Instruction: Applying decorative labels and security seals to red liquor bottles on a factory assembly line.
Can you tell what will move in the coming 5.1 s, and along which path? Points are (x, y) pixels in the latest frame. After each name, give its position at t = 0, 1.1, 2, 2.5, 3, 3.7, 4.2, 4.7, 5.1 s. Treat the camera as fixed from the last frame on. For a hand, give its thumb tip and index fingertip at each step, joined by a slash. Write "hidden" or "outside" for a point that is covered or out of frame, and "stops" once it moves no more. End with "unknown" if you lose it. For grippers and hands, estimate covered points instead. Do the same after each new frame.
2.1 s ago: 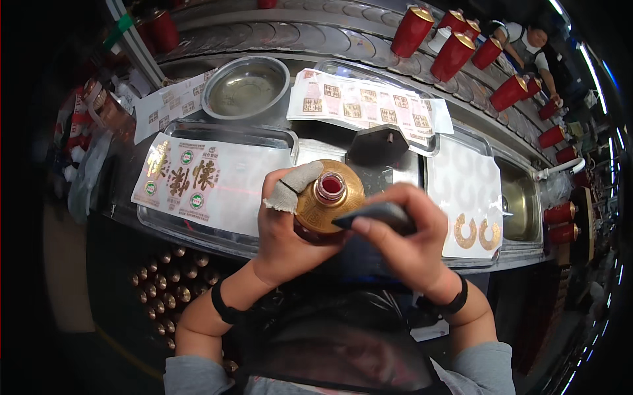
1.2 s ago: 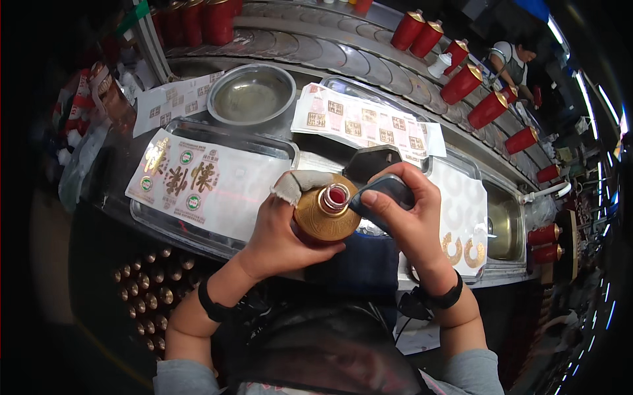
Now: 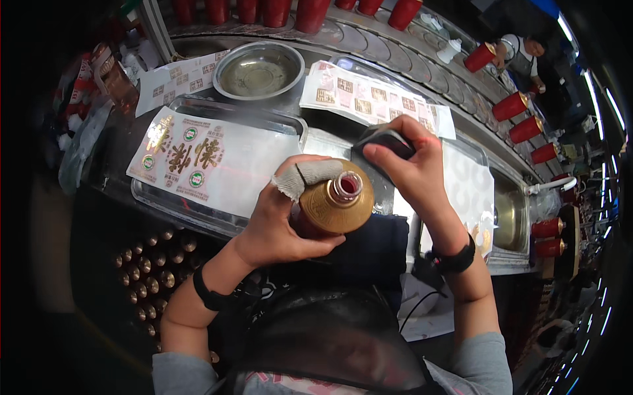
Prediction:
red liquor bottle with gold top: (333, 200) (338, 191) (389, 219) (389, 206) (389, 200) stops
dark blue squeegee card: (384, 144) (357, 263) hidden hidden hidden hidden hidden hidden hidden
large gold character decal with green seal: (206, 155) (206, 155) (206, 155) (206, 155) (206, 155) (206, 155) (224, 156) (244, 152) (456, 217)
left hand: (336, 237)/(336, 173) (358, 212)/(312, 169) (419, 194)/(376, 164) (411, 184)/(376, 160) (403, 181)/(361, 146) (223, 147)/(224, 120) (231, 140)/(238, 118) (236, 134)/(245, 118) (378, 208)/(405, 138)
right hand: (369, 150)/(378, 144) (353, 263)/(355, 251) (416, 225)/(413, 223) (398, 237)/(410, 222) (404, 231)/(417, 214) (410, 225)/(414, 209) (414, 228)/(416, 214) (391, 260)/(411, 207) (394, 257)/(415, 204)

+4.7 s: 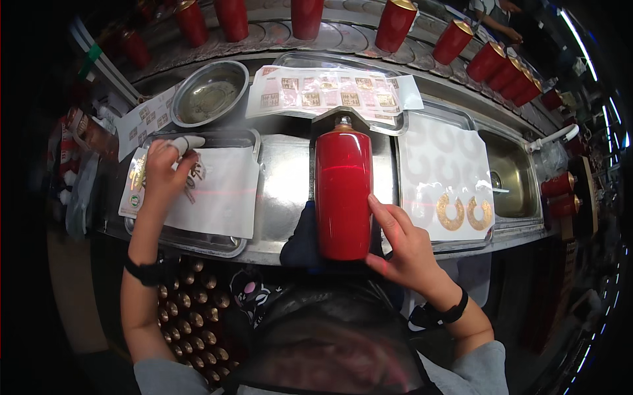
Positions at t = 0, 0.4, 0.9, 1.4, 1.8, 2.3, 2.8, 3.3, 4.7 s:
large gold character decal with green seal: (194, 176) (317, 225) (348, 186) (347, 178) (345, 175) (345, 173) (345, 168) (347, 177) (345, 183)
left hand: (194, 159)/(197, 142) (266, 214)/(264, 131) (349, 145)/(343, 126) (327, 185)/(327, 128) (336, 249)/(344, 185) (339, 246)/(348, 190) (341, 246)/(345, 180) (339, 248)/(344, 186) (342, 243)/(344, 179)
right hand: (368, 256)/(371, 195) (372, 252)/(376, 191) (355, 234)/(358, 188) (360, 240)/(362, 187) (352, 246)/(352, 186) (352, 230)/(353, 164) (349, 202)/(356, 130) (351, 237)/(354, 166) (351, 236)/(357, 162)

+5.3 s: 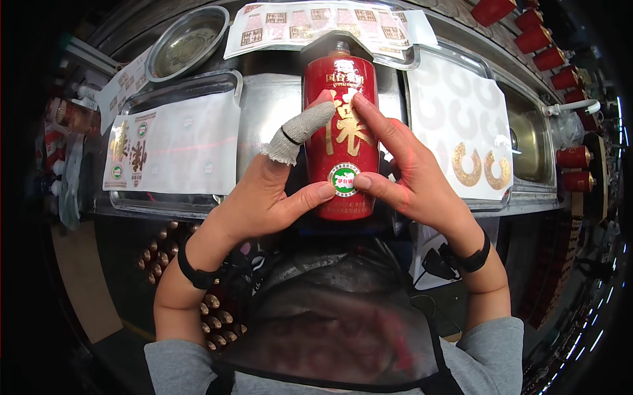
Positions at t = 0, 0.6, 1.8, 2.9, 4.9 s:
dark blue squeegee card: hidden hidden hidden (415, 136) (413, 115)
right hand: (355, 185)/(358, 99) (356, 193)/(357, 98) (360, 205)/(361, 95) (410, 133)/(419, 101) (381, 128)/(398, 120)

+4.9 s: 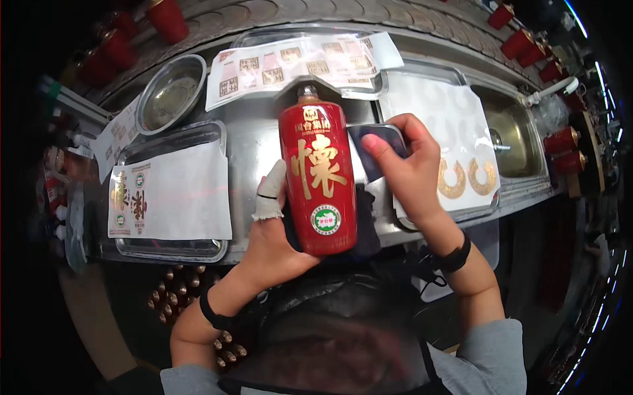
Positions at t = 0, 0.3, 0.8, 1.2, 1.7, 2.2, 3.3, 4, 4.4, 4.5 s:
dark blue squeegee card: (378, 146) (375, 119) (324, 267) (336, 278) (352, 262) (332, 180) (352, 260) (342, 274) (353, 246) (352, 275)
large gold character decal with green seal: (318, 167) (320, 171) (339, 166) (341, 165) (339, 164) (325, 153) (304, 164) (326, 162) (332, 168) (339, 171)
left hand: (339, 238)/(300, 155) (329, 242)/(288, 168) (326, 243)/(280, 171) (326, 244)/(282, 172) (322, 245)/(282, 172) (335, 244)/(292, 171) (334, 243)/(285, 156) (317, 238)/(299, 171) (318, 244)/(293, 183) (319, 246)/(306, 186)
right hand: (349, 164)/(364, 153) (351, 121)/(365, 110) (340, 253)/(335, 246) (356, 267)/(343, 260) (359, 269)/(356, 262) (324, 182)/(337, 166) (362, 257)/(361, 249) (361, 260)/(349, 253) (359, 264)/(355, 252) (359, 266)/(358, 243)

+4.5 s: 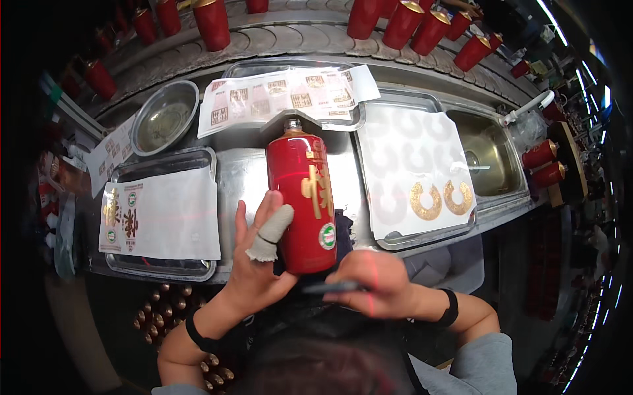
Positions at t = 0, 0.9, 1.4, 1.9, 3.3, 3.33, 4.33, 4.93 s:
dark blue squeegee card: (331, 287) (379, 136) (386, 110) (387, 112) (415, 230) (409, 229) (383, 133) (380, 128)
small square gold decal: hidden (346, 97) (362, 89) (372, 88) (336, 226) (328, 227) (293, 187) (293, 187)
left hand: (301, 263)/(289, 205) (303, 278)/(285, 197) unknown
right hand: (338, 280)/(336, 257) (362, 101)/(358, 96) (376, 86)/(381, 87) (380, 86)/(385, 87) (358, 208)/(356, 194) (349, 210)/(346, 195) (369, 101)/(365, 99) (367, 98)/(362, 97)

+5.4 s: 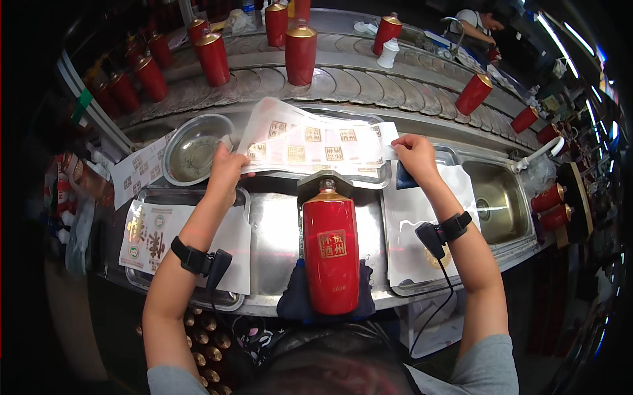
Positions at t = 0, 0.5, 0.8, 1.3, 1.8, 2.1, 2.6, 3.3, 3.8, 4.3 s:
dark blue squeegee card: (405, 176) (393, 154) (380, 145) (368, 146) (344, 160) (343, 164) (341, 165) (342, 164) (413, 150) (421, 126)
stack of square gold decal sheets: (316, 140) (315, 145) (310, 152) (311, 143) (299, 141) (295, 144) (296, 150) (299, 150) (322, 139) (325, 106)
left hand: (247, 158)/(244, 141) (250, 166)/(252, 147) (250, 170)/(262, 157) (250, 169)/(267, 155) (255, 165)/(267, 154) (255, 165)/(266, 145) (261, 164)/(263, 145) (265, 146)/(261, 138) (265, 136)/(266, 126) (268, 89)/(272, 72)
right hand: (399, 146)/(396, 142) (381, 128)/(376, 109) (364, 124)/(358, 118) (340, 115)/(338, 107) (310, 145)/(306, 133) (310, 143)/(300, 133) (305, 146)/(293, 133) (308, 142)/(289, 121) (398, 126)/(393, 107) (396, 107)/(396, 105)

